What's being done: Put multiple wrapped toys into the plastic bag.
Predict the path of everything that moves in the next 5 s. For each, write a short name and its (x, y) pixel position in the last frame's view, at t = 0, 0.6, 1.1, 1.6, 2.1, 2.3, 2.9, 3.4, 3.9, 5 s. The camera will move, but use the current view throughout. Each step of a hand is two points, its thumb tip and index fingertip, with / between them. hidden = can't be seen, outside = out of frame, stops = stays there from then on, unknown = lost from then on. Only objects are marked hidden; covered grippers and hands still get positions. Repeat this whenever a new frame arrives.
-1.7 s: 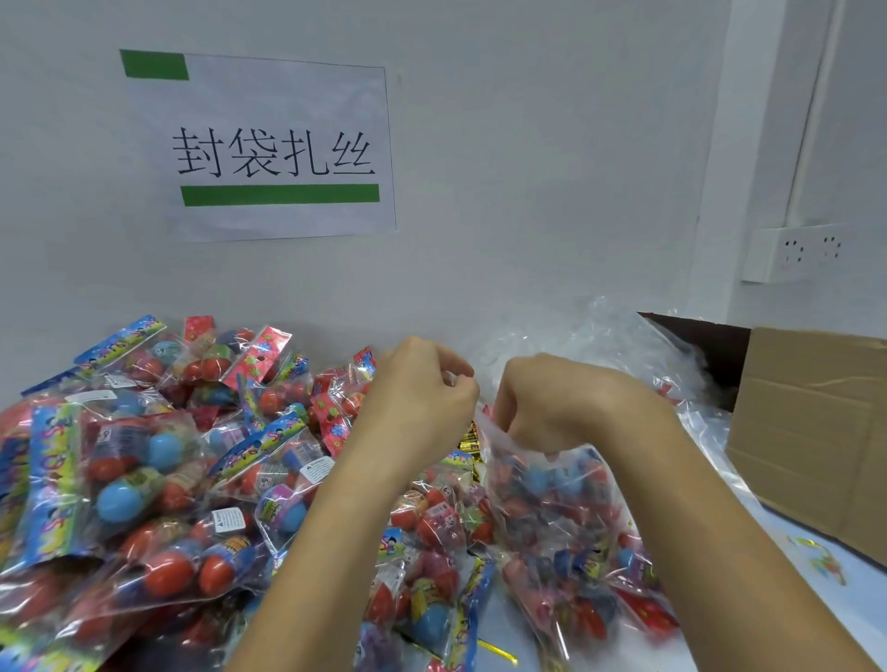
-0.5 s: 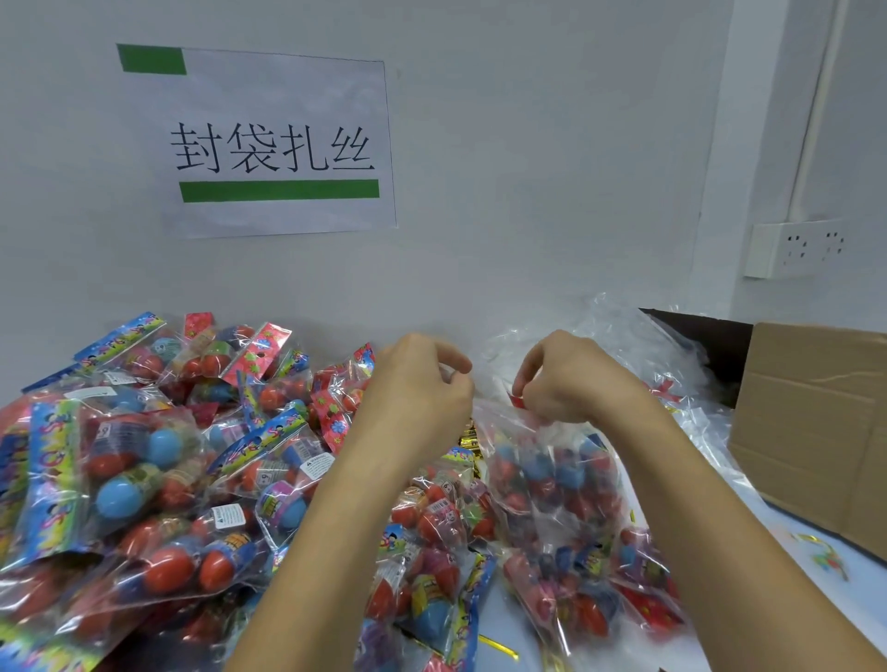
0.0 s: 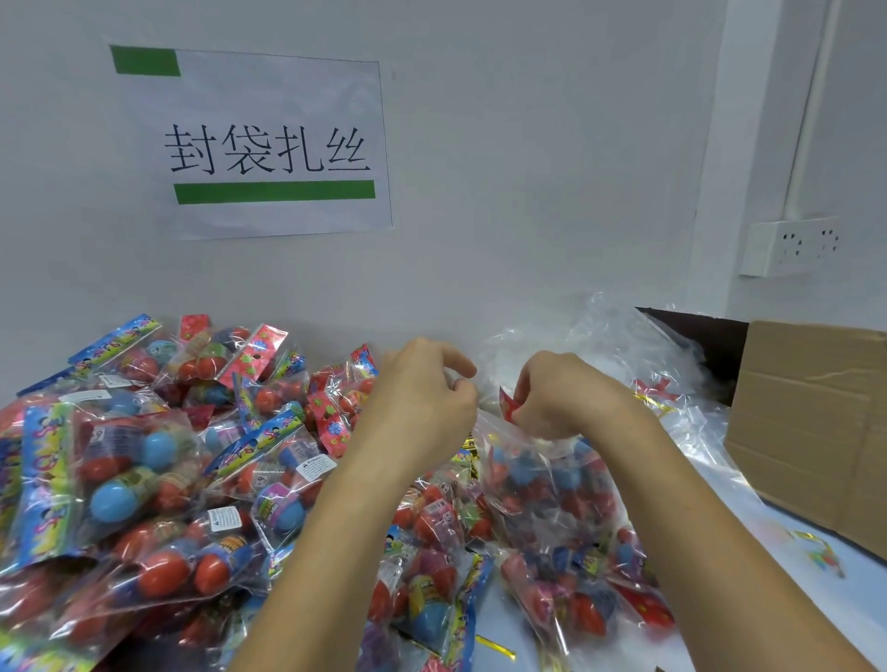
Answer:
clear plastic bag of toys: (547, 478) (534, 497) (536, 494) (539, 472) (540, 468) (549, 468) (550, 477) (545, 468) (540, 467) (505, 394)
wrapped toy pack with red header: (521, 438) (512, 475) (515, 470) (514, 449) (517, 449) (524, 445) (528, 452) (527, 448) (515, 448) (481, 400)
left hand: (458, 371)/(477, 360) (469, 379)/(491, 367) (458, 368)/(483, 354) (439, 360)/(466, 348) (438, 356)/(460, 346) (463, 351)/(485, 344) (466, 353)/(490, 345) (451, 353)/(476, 343) (425, 364)/(419, 357) (378, 288)/(390, 302)
right hand: (512, 408)/(526, 411) (508, 427)/(516, 412) (517, 426)/(505, 416) (479, 394)/(511, 419) (515, 389)/(532, 410) (571, 369)/(549, 374) (562, 413)/(556, 431) (565, 352)/(524, 366) (568, 423)/(557, 373) (567, 280)/(565, 286)

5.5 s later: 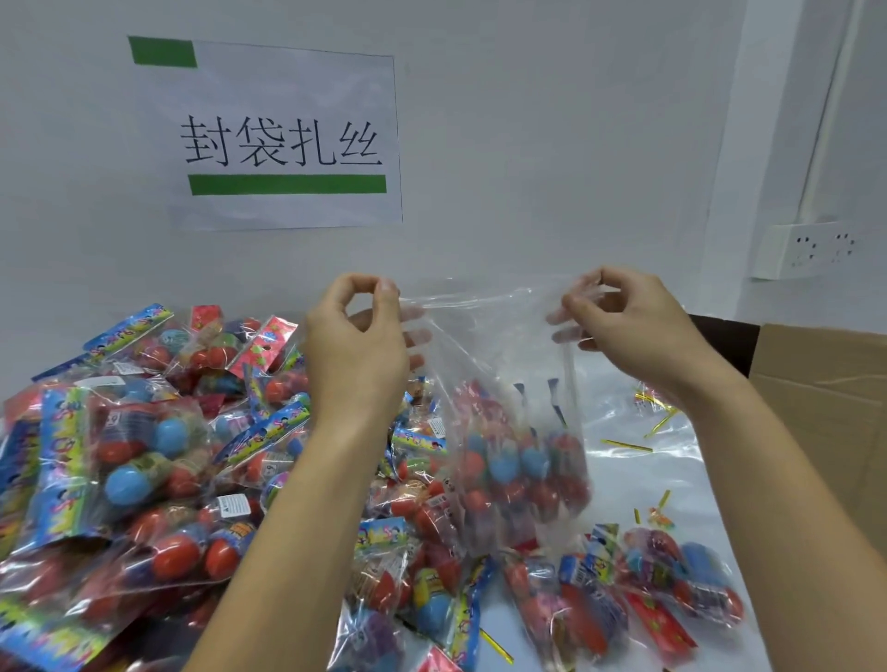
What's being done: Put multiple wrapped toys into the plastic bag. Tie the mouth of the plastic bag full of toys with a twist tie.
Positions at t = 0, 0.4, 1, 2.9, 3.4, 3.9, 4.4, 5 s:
clear plastic bag of toys: (513, 436) (519, 446) (506, 441) (476, 481) (455, 475) (447, 455) (450, 481) (458, 483)
left hand: (382, 275)/(396, 289) (495, 426)/(461, 383) (541, 382)/(510, 406) unknown
right hand: (569, 293)/(567, 301) (563, 302)/(566, 309) (461, 306)/(464, 314) (419, 448)/(404, 429) (429, 430)/(438, 445) (416, 348)/(403, 412) (464, 383)/(453, 406) (486, 364)/(469, 384)

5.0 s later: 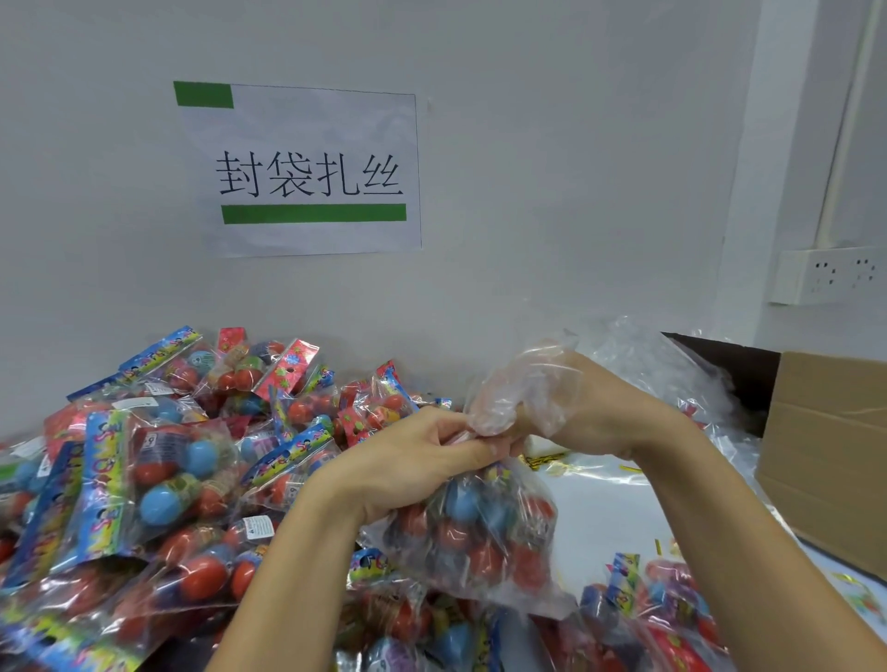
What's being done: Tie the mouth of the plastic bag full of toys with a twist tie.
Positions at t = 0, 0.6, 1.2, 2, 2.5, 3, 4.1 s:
clear plastic bag of toys: (478, 510) (491, 492) (519, 482) (477, 442) (504, 430) (501, 442) (490, 436)
left hand: (507, 444)/(521, 447) (497, 429)/(526, 427) (496, 391)/(531, 406) (467, 369)/(480, 391) (477, 373)/(497, 412) (499, 367)/(506, 415) (496, 368)/(494, 371)
right hand: (506, 392)/(489, 411) (501, 399)/(501, 397) (495, 394)/(502, 405) (522, 359)/(519, 335) (466, 351)/(509, 402) (480, 373)/(489, 389) (491, 354)/(493, 358)

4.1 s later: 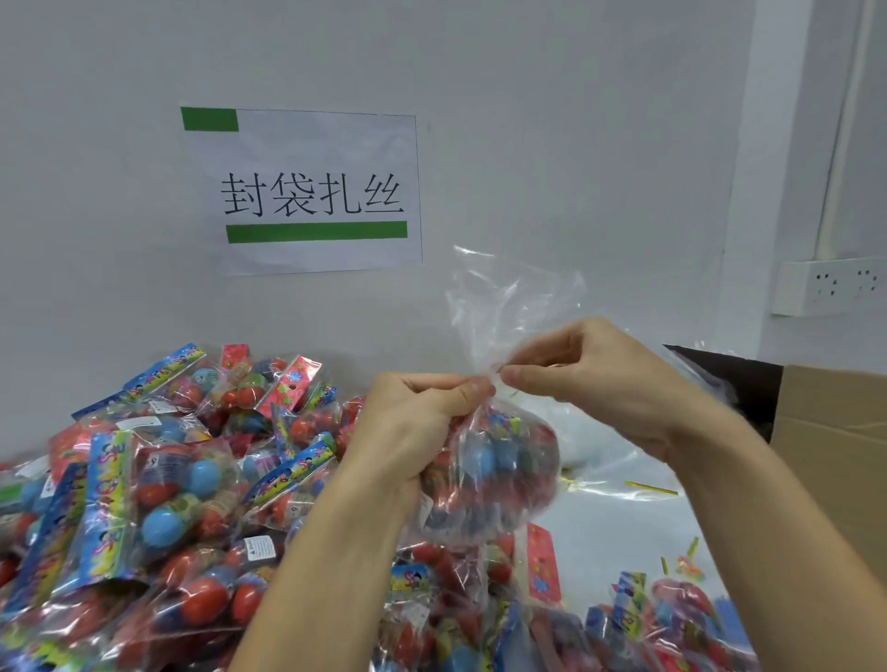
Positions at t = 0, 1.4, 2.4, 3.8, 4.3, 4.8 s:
clear plastic bag of toys: (491, 454) (508, 484) (520, 501) (489, 466) (490, 466) (497, 466)
gold twist tie: (651, 488) (651, 488) (651, 488) (639, 521) (633, 517) (514, 383)
left hand: (496, 386)/(494, 388) (496, 408)/(512, 411) (514, 422)/(535, 432) (479, 398)/(483, 394) (479, 395)/(482, 393) (492, 395)/(494, 391)
right hand: (491, 372)/(493, 376) (503, 397)/(495, 391) (510, 393)/(498, 400) (644, 514)/(635, 516) (647, 517)/(634, 520) (522, 386)/(520, 378)

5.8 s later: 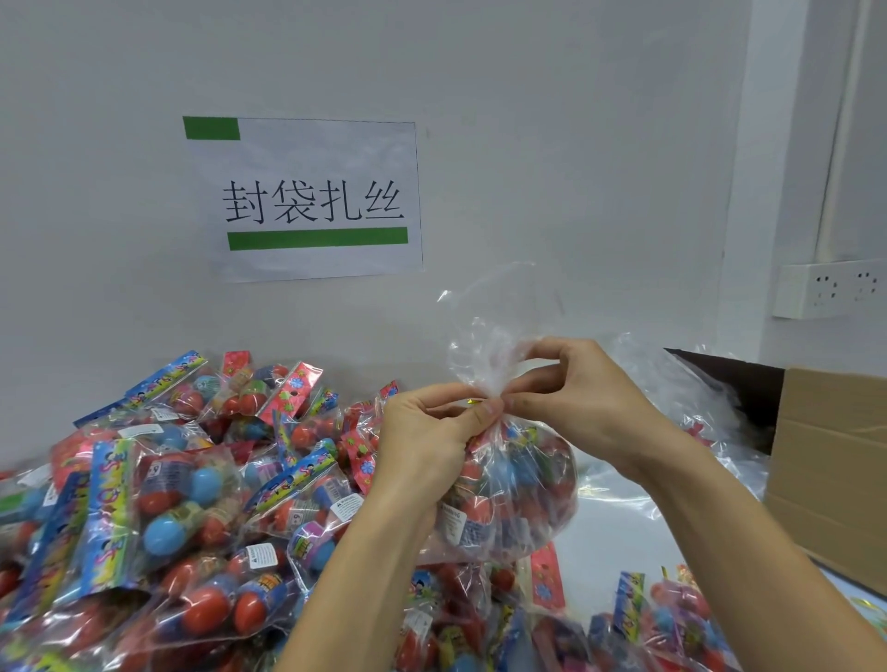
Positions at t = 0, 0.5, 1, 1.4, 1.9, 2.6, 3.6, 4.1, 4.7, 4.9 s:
clear plastic bag of toys: (506, 471) (505, 472) (502, 475) (494, 469) (501, 468) (508, 476) (498, 473) (502, 470) (491, 461) (493, 459)
gold twist tie: (482, 402) (477, 401) (477, 407) (494, 397) (506, 389) (502, 399) (494, 392) (481, 387) (474, 376) (482, 378)
left hand: (506, 401)/(505, 392) (505, 403)/(488, 396) (502, 404)/(490, 402) (480, 393)/(479, 399) (490, 390)/(497, 395) (504, 398)/(508, 404) (500, 396)/(490, 399) (484, 395)/(492, 388) (482, 379)/(479, 385) (482, 383)/(488, 380)
right hand: (498, 401)/(493, 366) (507, 399)/(495, 358) (506, 391)/(500, 353) (496, 384)/(490, 353) (504, 392)/(494, 392) (507, 409)/(496, 410) (489, 391)/(491, 406) (496, 391)/(508, 424) (479, 376)/(488, 411) (492, 384)/(496, 419)

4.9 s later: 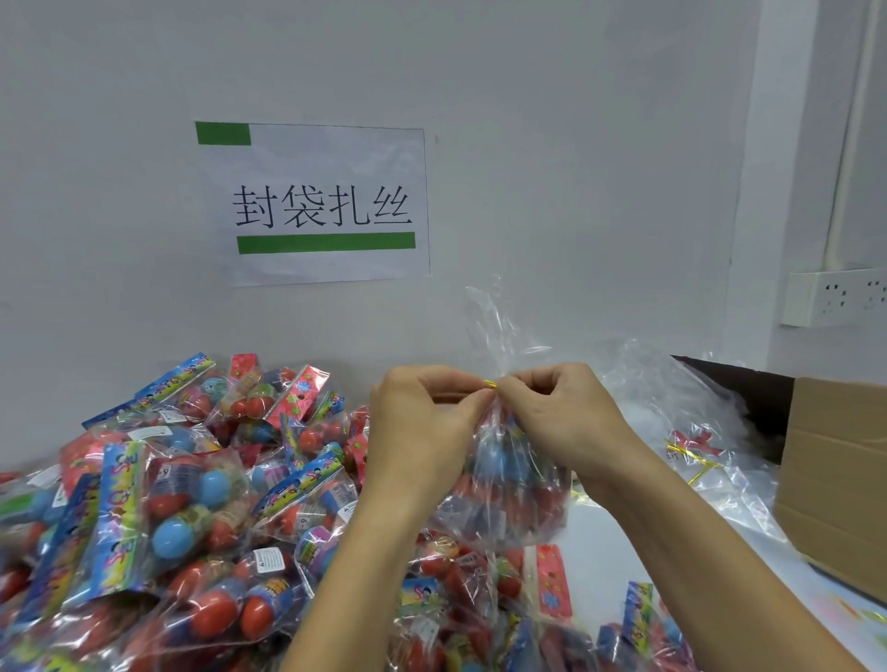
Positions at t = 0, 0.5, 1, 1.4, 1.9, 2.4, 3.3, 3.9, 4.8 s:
clear plastic bag of toys: (502, 466) (497, 487) (503, 482) (507, 482) (492, 480) (496, 469) (517, 457) (514, 460) (502, 469)
gold twist tie: (491, 384) (494, 407) (496, 402) (493, 395) (476, 391) (489, 389) (512, 379) (513, 381) (497, 384)
left hand: (491, 389)/(497, 386) (476, 412)/(494, 410) (476, 398)/(493, 406) (472, 398)/(497, 408) (478, 406)/(493, 404) (480, 385)/(494, 388) (479, 380)/(499, 383) (486, 380)/(505, 382) (488, 381)/(493, 373)
right hand: (501, 390)/(504, 426) (487, 410)/(501, 443) (491, 403)/(497, 430) (490, 401)/(502, 429) (490, 395)/(491, 409) (497, 389)/(499, 407) (510, 376)/(508, 400) (510, 376)/(509, 402) (497, 380)/(500, 401)

